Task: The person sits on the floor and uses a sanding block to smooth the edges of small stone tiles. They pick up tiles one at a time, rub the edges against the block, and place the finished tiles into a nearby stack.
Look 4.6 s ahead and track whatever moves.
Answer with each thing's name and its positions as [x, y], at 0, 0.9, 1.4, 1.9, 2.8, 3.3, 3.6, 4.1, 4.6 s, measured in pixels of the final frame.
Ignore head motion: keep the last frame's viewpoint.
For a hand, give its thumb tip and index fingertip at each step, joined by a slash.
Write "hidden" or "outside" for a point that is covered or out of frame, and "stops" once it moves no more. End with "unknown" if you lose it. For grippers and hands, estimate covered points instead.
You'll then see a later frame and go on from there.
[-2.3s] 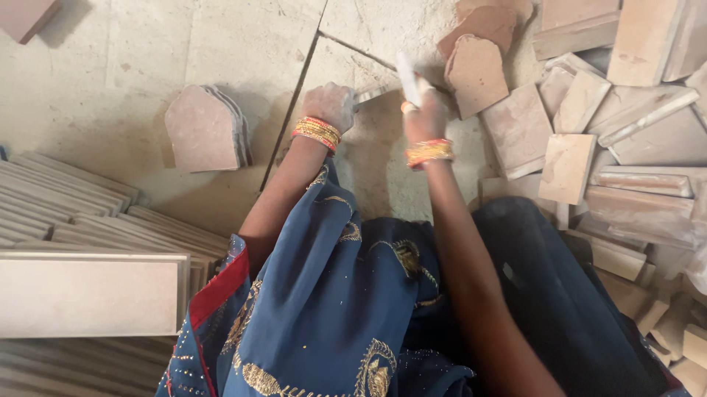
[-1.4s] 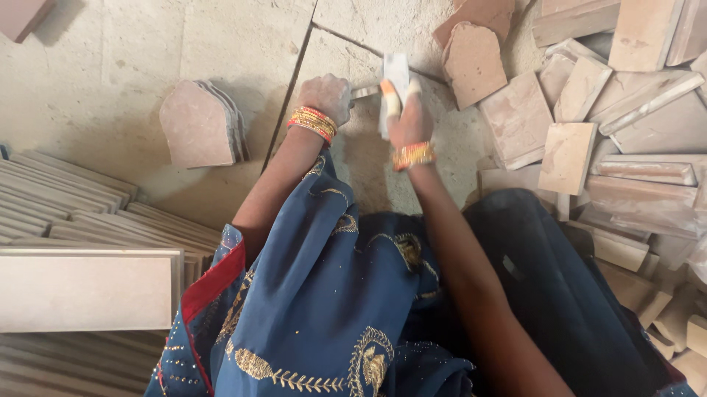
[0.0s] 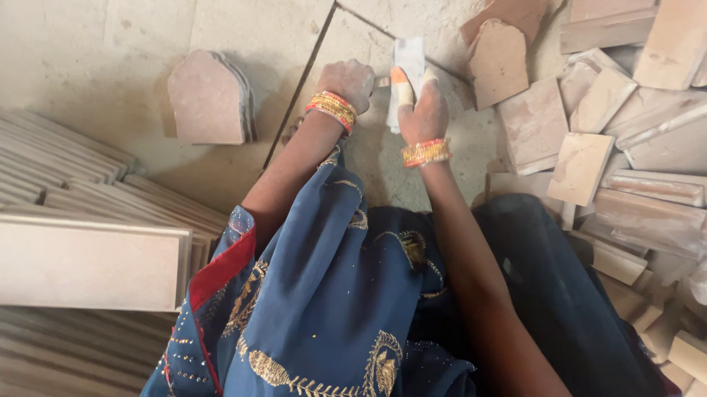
grey-white sanding block: [408, 79] [414, 63] [404, 60] [406, 51] [403, 80] [411, 97] [414, 79] [402, 65] [425, 109]
right hand: [406, 89]/[419, 80] [413, 70]/[426, 69] [401, 74]/[420, 65] [409, 72]/[422, 62] [400, 96]/[425, 79] [405, 104]/[412, 102] [409, 77]/[426, 73] [407, 76]/[420, 63] [416, 109]/[421, 105]

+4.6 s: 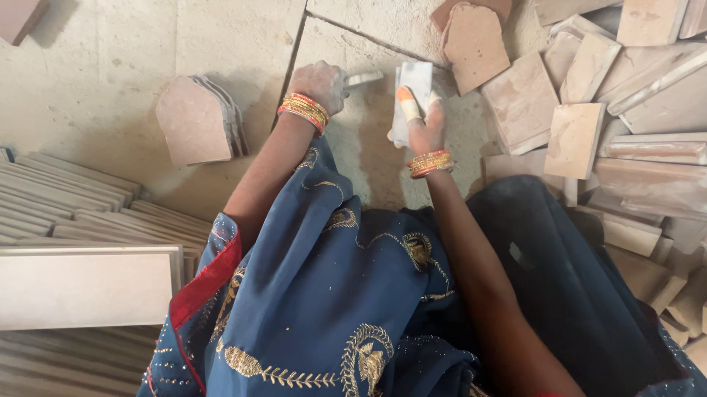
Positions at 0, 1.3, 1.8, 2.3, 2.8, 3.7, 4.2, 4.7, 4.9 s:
grey-white sanding block: [413, 97] [400, 80] [398, 89] [387, 100] [392, 76] [387, 89] [405, 60] [396, 91] [398, 90]
left hand: [345, 97]/[336, 92] [345, 98]/[337, 90] [345, 98]/[336, 91] [344, 98]/[337, 93] [345, 96]/[337, 94] [345, 96]/[343, 95] [360, 90]/[355, 79] [358, 97]/[366, 87] [368, 97]/[378, 88]
right hand: [404, 98]/[409, 93] [392, 78]/[397, 74] [390, 85]/[400, 80] [384, 93]/[393, 89] [392, 78]/[406, 68] [383, 94]/[396, 88] [400, 65]/[415, 64] [390, 92]/[400, 87] [395, 93]/[406, 92]

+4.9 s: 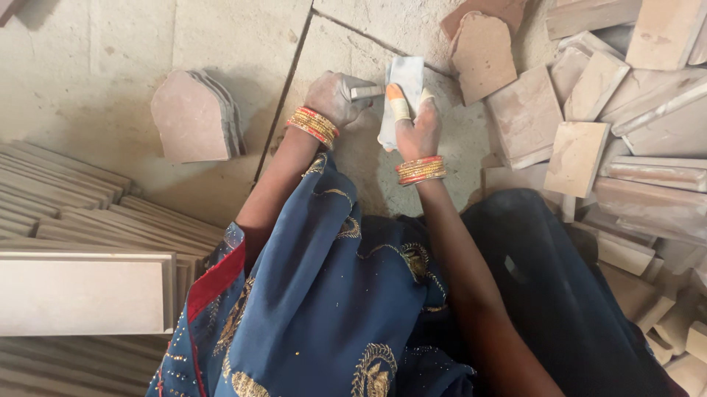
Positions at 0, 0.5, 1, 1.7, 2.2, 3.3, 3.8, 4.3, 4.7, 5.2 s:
grey-white sanding block: [402, 97] [399, 93] [398, 101] [397, 84] [393, 82] [389, 80] [426, 108] [407, 102] [395, 96] [392, 101]
right hand: [399, 99]/[410, 99] [393, 99]/[405, 94] [394, 108]/[402, 100] [400, 98]/[411, 88] [391, 87]/[404, 78] [388, 87]/[406, 85] [417, 109]/[423, 104] [393, 106]/[401, 103] [391, 105]/[413, 92] [394, 121]/[410, 102]

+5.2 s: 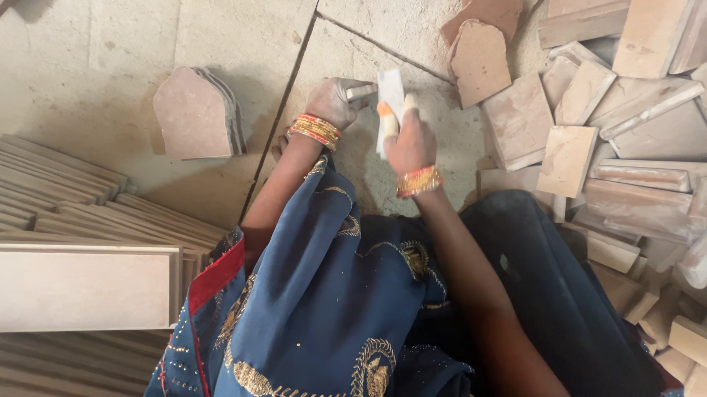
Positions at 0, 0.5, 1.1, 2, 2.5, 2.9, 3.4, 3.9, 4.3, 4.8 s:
small stone tile: [361, 92] [361, 77] [359, 83] [369, 89] [369, 89] [371, 86] [360, 80] [364, 86] [374, 89] [368, 87]
grey-white sanding block: [390, 104] [424, 87] [371, 78] [388, 76] [391, 86] [406, 87] [379, 78] [377, 63] [390, 68] [396, 102]
left hand: [368, 104]/[377, 92] [369, 87]/[365, 69] [344, 93]/[345, 88] [347, 103]/[350, 98] [347, 104]/[349, 97] [350, 101]/[355, 93] [367, 90]/[367, 76] [367, 92]/[370, 75] stops
right hand: [392, 123]/[408, 105] [408, 89]/[426, 78] [385, 107]/[379, 65] [394, 112]/[397, 77] [393, 111]/[394, 89] [398, 109]/[407, 75] [391, 108]/[388, 95] [393, 102]/[388, 58] [407, 96]/[399, 65] [381, 98]/[393, 98]

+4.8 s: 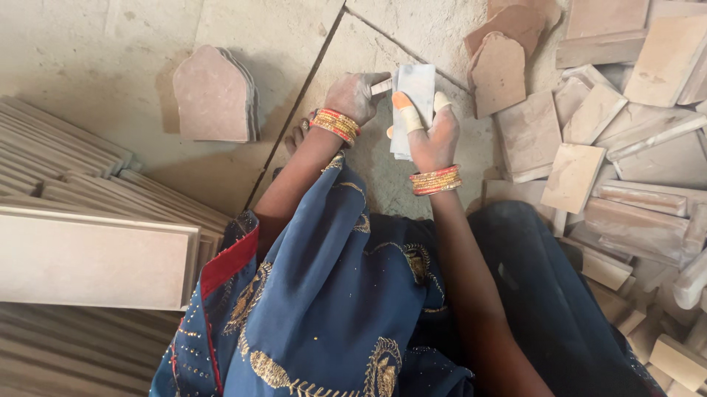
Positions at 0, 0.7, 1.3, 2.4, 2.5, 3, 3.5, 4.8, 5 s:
grey-white sanding block: [414, 104] [405, 99] [394, 116] [404, 115] [418, 122] [413, 100] [405, 85] [404, 82] [435, 69]
right hand: [400, 98]/[411, 100] [404, 110]/[421, 105] [392, 130]/[410, 125] [410, 141]/[422, 135] [414, 134]/[432, 136] [406, 100]/[422, 95] [399, 83]/[420, 72] [396, 72]/[405, 73] [421, 58]/[439, 50]

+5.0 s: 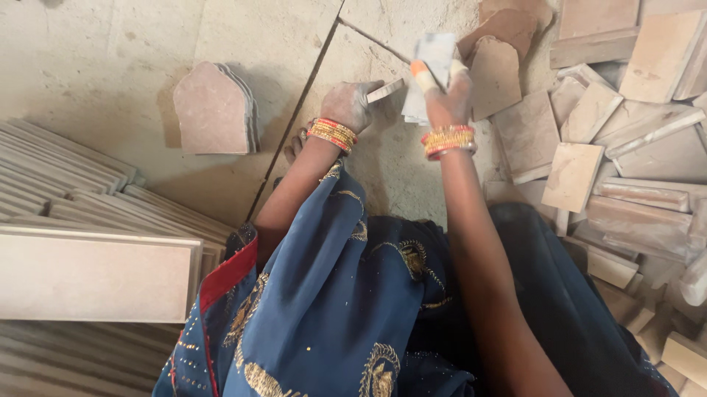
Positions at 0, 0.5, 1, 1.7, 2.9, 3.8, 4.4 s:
small stone tile: [383, 90] [370, 94] [383, 92] [378, 93] [376, 94] [322, 116] [335, 106]
grey-white sanding block: [430, 73] [380, 87] [402, 84] [411, 88] [400, 91] [337, 98] [348, 94]
left hand: [367, 100]/[384, 85] [372, 105]/[374, 90] [370, 98]/[382, 84] [368, 102]/[381, 86] [372, 102]/[383, 87] [331, 117]/[327, 110] [331, 114]/[337, 101]
right hand: [415, 63]/[433, 55] [397, 115]/[397, 82] [408, 106]/[413, 81] [410, 130]/[408, 118] [405, 132]/[403, 98] [349, 141]/[343, 116] [362, 137]/[361, 99]

